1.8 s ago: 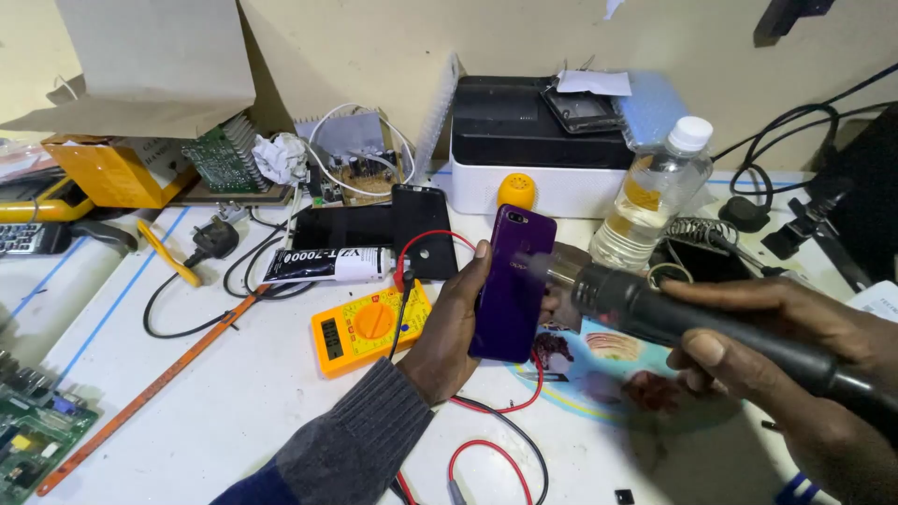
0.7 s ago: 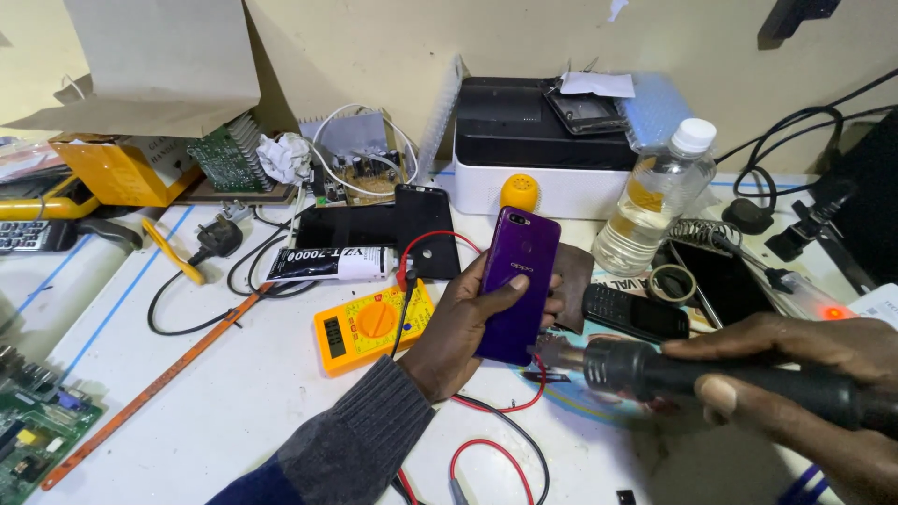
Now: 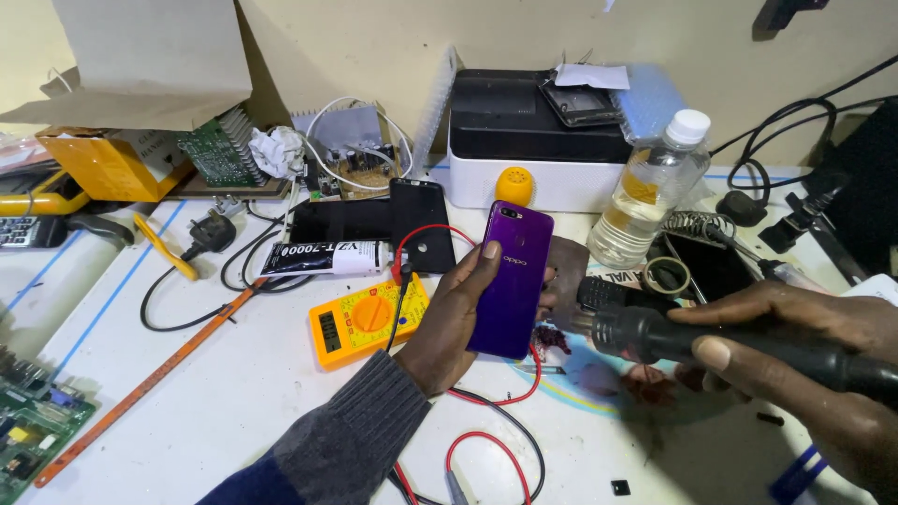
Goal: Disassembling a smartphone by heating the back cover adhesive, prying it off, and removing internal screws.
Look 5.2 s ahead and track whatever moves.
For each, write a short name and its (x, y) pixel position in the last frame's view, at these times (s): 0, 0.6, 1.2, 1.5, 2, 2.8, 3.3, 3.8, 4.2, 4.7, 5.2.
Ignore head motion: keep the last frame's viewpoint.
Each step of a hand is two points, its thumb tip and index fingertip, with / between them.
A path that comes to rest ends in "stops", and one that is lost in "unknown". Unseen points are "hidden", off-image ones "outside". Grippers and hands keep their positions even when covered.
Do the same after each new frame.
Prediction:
purple smartphone: (511, 281) (510, 280) (514, 280) (516, 283) (516, 282) (509, 281) (513, 282) (513, 284) (508, 281) (509, 281) (525, 309)
black hot air gun: (709, 349) (667, 385) (668, 361) (697, 296) (677, 359) (704, 353) (718, 295) (692, 286) (706, 354) (676, 382) (730, 298)
left hand: (495, 249)/(529, 247) (481, 240)/(538, 252) (490, 245)/(548, 252) (496, 251)/(540, 257) (497, 248)/(552, 265) (482, 243)/(541, 253) (488, 247)/(539, 253) (490, 245)/(532, 253) (480, 243)/(540, 253) (482, 244)/(542, 255) (523, 267)/(539, 284)
right hand: (704, 333)/(679, 315) (675, 386)/(637, 355) (682, 367)/(648, 331) (708, 313)/(696, 260) (695, 365)/(660, 332) (714, 345)/(680, 324) (738, 294)/(712, 269) (699, 294)/(691, 254) (713, 344)/(678, 323) (684, 377)/(647, 356) (750, 304)/(737, 269)

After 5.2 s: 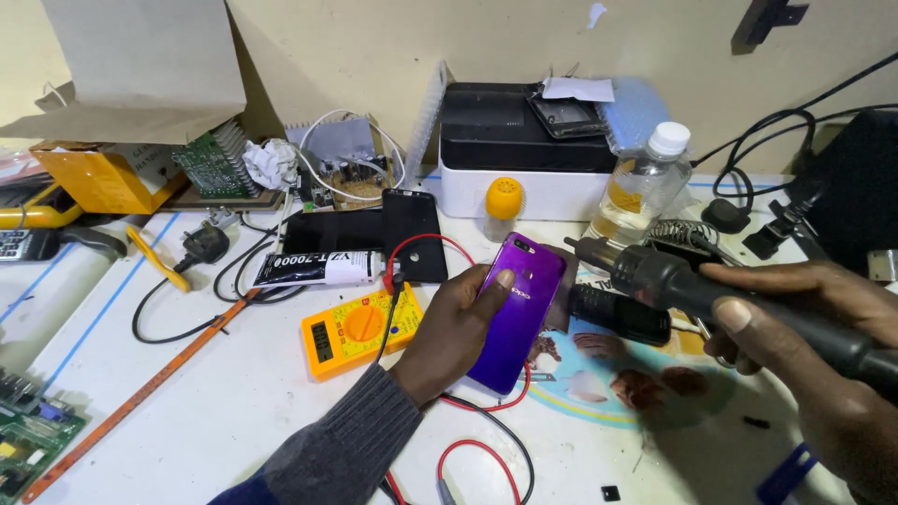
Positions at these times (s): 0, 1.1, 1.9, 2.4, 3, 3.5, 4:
purple smartphone: (514, 313) (516, 335) stops
black hot air gun: (709, 299) (694, 310) (682, 296) (636, 382) (674, 412) (707, 343) (708, 341)
left hand: (511, 271)/(528, 288) (501, 296)/(522, 283) (494, 296)/(517, 284) (494, 295)/(518, 274) (499, 288)/(522, 273) (494, 301)/(517, 272) (484, 318)/(519, 275)
right hand: (727, 304)/(715, 271) (701, 311)/(691, 284) (686, 307)/(682, 273) (649, 382)/(618, 355) (686, 402)/(649, 379) (703, 336)/(687, 316) (711, 330)/(689, 316)

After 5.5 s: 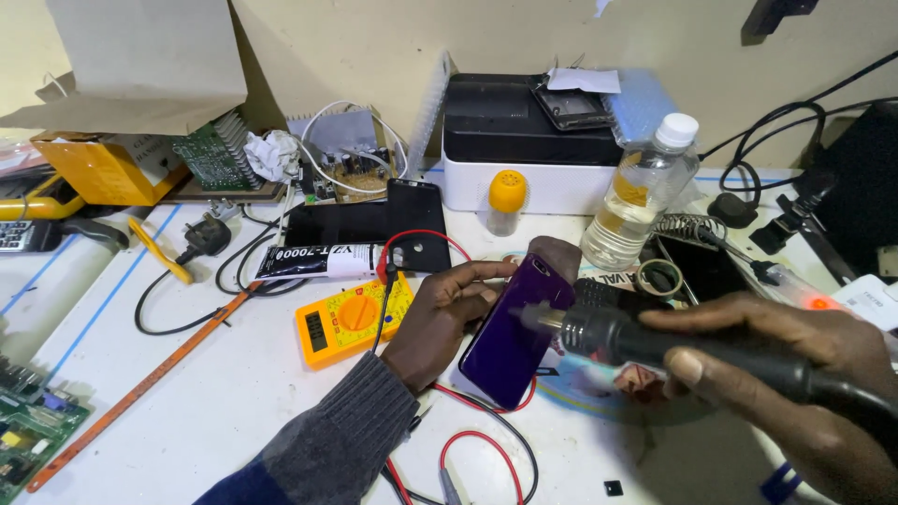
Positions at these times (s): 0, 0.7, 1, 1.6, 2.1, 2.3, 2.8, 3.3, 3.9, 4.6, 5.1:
black hot air gun: (665, 349) (681, 411) (709, 359) (678, 309) (653, 397) (670, 414) (711, 358) (700, 314) (657, 360) (676, 418) (699, 326)
left hand: (492, 305)/(520, 270) (494, 287)/(522, 271) (495, 287)/(520, 272) (494, 286)/(521, 269) (494, 284)/(521, 270) (495, 282)/(522, 271) stops
right hand: (673, 358)/(651, 327) (690, 402)/(650, 378) (710, 347)/(690, 337) (679, 314)/(674, 282) (674, 405)/(632, 366) (682, 408)/(637, 376) (716, 344)/(688, 339) (708, 303)/(695, 289) (670, 366)/(642, 332) (688, 414)/(645, 384) (705, 328)/(701, 310)

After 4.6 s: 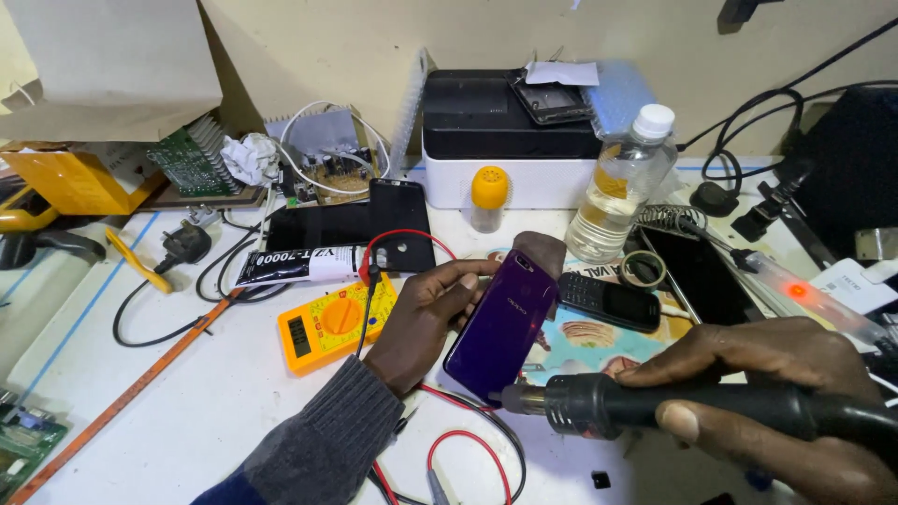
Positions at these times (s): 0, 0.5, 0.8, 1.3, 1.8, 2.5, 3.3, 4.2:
black hot air gun: (654, 405) (673, 313) (650, 318) (643, 354) (639, 371) (647, 343) (637, 374) (686, 309)
right hand: (664, 401)/(623, 373) (679, 315)/(675, 298) (656, 330)/(647, 293) (661, 359)/(632, 331) (657, 373)/(627, 352) (662, 343)/(638, 316) (661, 372)/(625, 346) (691, 300)/(677, 285)

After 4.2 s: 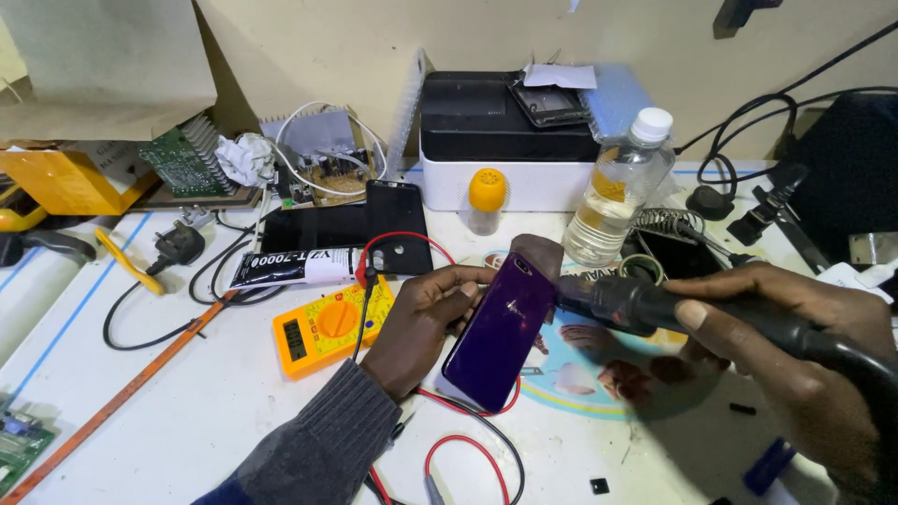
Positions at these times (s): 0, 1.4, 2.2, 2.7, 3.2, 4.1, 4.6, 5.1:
black hot air gun: (685, 313) (652, 384) (670, 407) (672, 297) (687, 305) (669, 283) (637, 383) (681, 335)
right hand: (690, 304)/(676, 288) (673, 369)/(642, 356) (676, 396)/(643, 374) (675, 298)/(675, 271) (685, 296)/(676, 280) (683, 294)/(678, 265) (659, 380)/(623, 355) (689, 323)/(667, 316)

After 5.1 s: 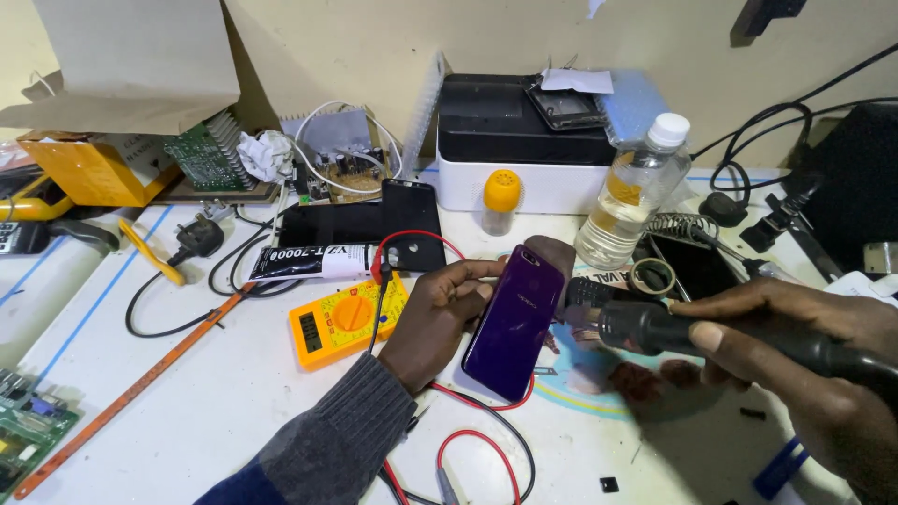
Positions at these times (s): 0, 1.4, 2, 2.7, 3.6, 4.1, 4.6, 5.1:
purple smartphone: (514, 323) (512, 324) (512, 323) (512, 324) (513, 334) (516, 340) stops
black hot air gun: (696, 335) (660, 328) (694, 322) (642, 392) (707, 321) (711, 317) (687, 334) (665, 307)
left hand: (489, 291)/(514, 271) (489, 294)/(512, 271) (489, 292)/(511, 270) (488, 291)/(513, 272) (503, 289)/(520, 282) (486, 298)/(511, 289) (476, 299)/(508, 287) (471, 302)/(513, 277)
right hand: (704, 323)/(682, 316) (676, 336)/(655, 306) (698, 315)/(678, 293) (659, 386)/(624, 365) (715, 312)/(694, 292) (715, 307)/(701, 287) (694, 328)/(675, 312) (652, 316)/(652, 289)

